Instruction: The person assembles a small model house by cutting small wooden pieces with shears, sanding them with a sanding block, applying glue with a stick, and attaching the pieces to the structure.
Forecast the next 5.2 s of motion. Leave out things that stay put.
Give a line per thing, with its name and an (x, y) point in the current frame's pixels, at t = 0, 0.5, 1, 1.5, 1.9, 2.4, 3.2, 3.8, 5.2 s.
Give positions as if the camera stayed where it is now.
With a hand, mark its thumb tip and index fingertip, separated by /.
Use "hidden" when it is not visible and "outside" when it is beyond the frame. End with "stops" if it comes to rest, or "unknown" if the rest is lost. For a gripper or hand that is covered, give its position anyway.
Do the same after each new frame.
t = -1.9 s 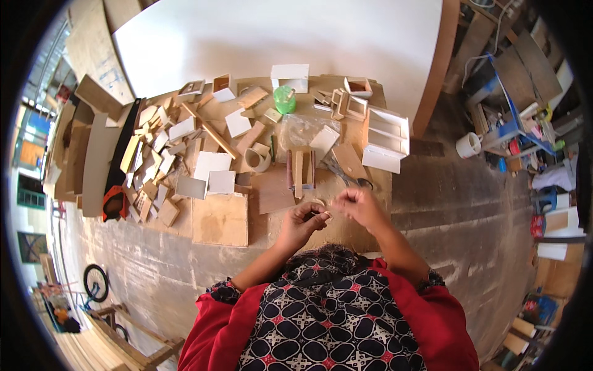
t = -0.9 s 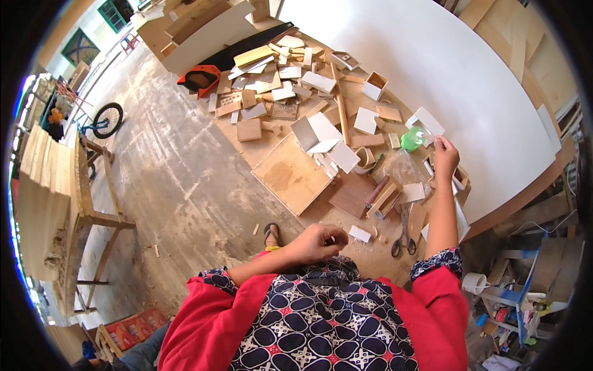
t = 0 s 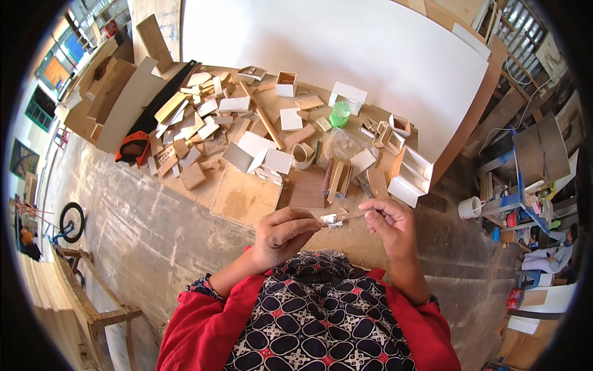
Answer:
wooden glue stick: (347, 216) (346, 207) (344, 209) (352, 209) (356, 142) (347, 109) stops
tiny wooden piece: (322, 225) (320, 232) (326, 227) (332, 232) (305, 207) (261, 193) (254, 171) (257, 171) hidden
left hand: (312, 230)/(318, 224) (311, 233)/(314, 231) (315, 230)/(319, 227) (322, 235)/(329, 228) (300, 211)/(297, 208) (258, 195)/(256, 193) (252, 173)/(249, 176) (251, 172)/(250, 173) (319, 224)/(317, 219)
right hand: (367, 214)/(362, 206) (364, 202)/(358, 198) (360, 204)/(356, 199) (364, 199)/(360, 195) (372, 145)/(367, 139) (356, 103)/(357, 92) (398, 140)/(398, 133) (411, 152)/(411, 146) (356, 222)/(356, 214)

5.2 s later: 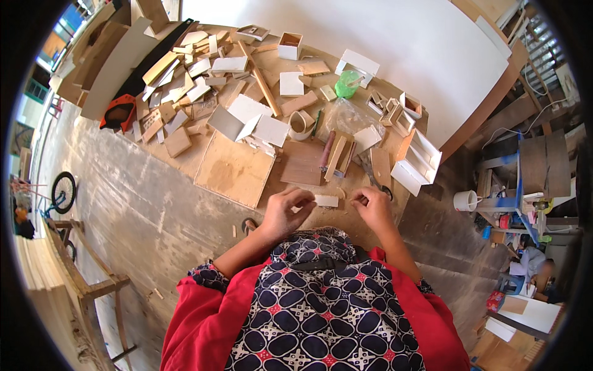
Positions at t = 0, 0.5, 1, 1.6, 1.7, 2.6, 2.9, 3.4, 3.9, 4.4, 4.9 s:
wooden glue stick: (354, 82) (354, 82) (354, 82) (356, 81) (356, 83) (338, 183) (334, 182) (371, 86) (356, 82) stops
tiny wooden piece: hidden (338, 199) (310, 205) (289, 195) (289, 194) (302, 189) (302, 191) (293, 188) (246, 170) (229, 129) (234, 127)
left hand: (312, 204)/(311, 198) (336, 201)/(335, 200) (306, 207)/(306, 205) (285, 199)/(284, 197) (283, 199)/(282, 193) (299, 200)/(291, 172) (303, 202)/(296, 172) (291, 195)/(286, 181) (239, 172)/(239, 166) (226, 131)/(226, 128) (231, 129)/(230, 126)
right hand: (353, 204)/(354, 195) (344, 190)/(342, 187) (360, 89)/(369, 81) (362, 83)/(367, 79) (361, 82)/(364, 80) (369, 178)/(368, 172) (362, 180)/(362, 174) (393, 91)/(390, 89) (366, 78)/(369, 69) (418, 122)/(418, 116) (430, 142)/(430, 137)

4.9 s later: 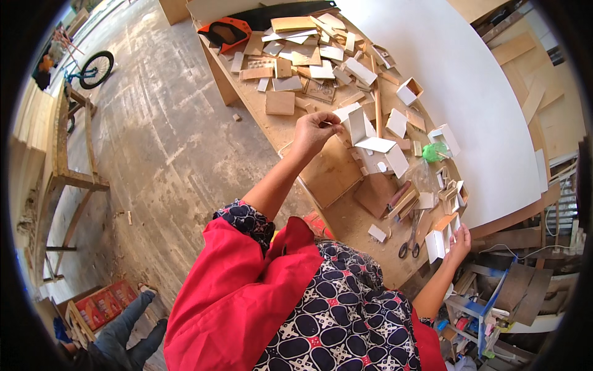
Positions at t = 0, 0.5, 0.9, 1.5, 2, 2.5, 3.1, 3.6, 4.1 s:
thin flat wooden strip: (402, 204) (402, 204) (402, 204) (402, 204) (402, 204) (402, 204) (409, 205) (405, 228) (407, 227)
left hand: (340, 127)/(339, 124) (339, 127)/(338, 124) (338, 130)/(339, 125) (338, 129)/(338, 127) (316, 125)/(315, 121) (344, 211)/(349, 208) (393, 209)/(400, 198) (395, 229)/(397, 222) (403, 223)/(407, 221)
right hand: (461, 228)/(462, 224) (460, 230)/(462, 227) (459, 231)/(461, 227) (456, 234)/(458, 230) (450, 236)/(453, 231) (387, 239)/(390, 233) (412, 231)/(415, 227) (408, 235)/(408, 231) (387, 243)/(387, 238)

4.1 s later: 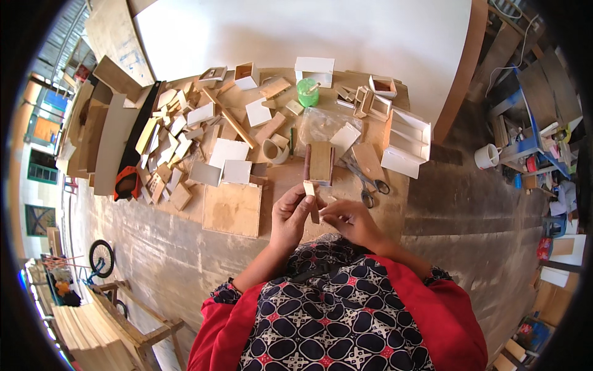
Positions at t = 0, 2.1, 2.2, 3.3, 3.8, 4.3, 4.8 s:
black-handled shears: (366, 183) (339, 232) (339, 232) (338, 226) stops
thin flat wooden strip: (311, 201) (326, 220) (326, 220) (327, 220) (324, 219) (327, 223) (322, 218)
left hand: (309, 198)/(316, 190) (323, 221)/(322, 229) (323, 221)/(323, 230) (329, 216)/(331, 223) (326, 216)/(328, 224) stops
right hand: (330, 216)/(329, 210) (331, 250)/(335, 226) (331, 250)/(335, 227) (332, 246)/(345, 231) (334, 244)/(344, 231) stops

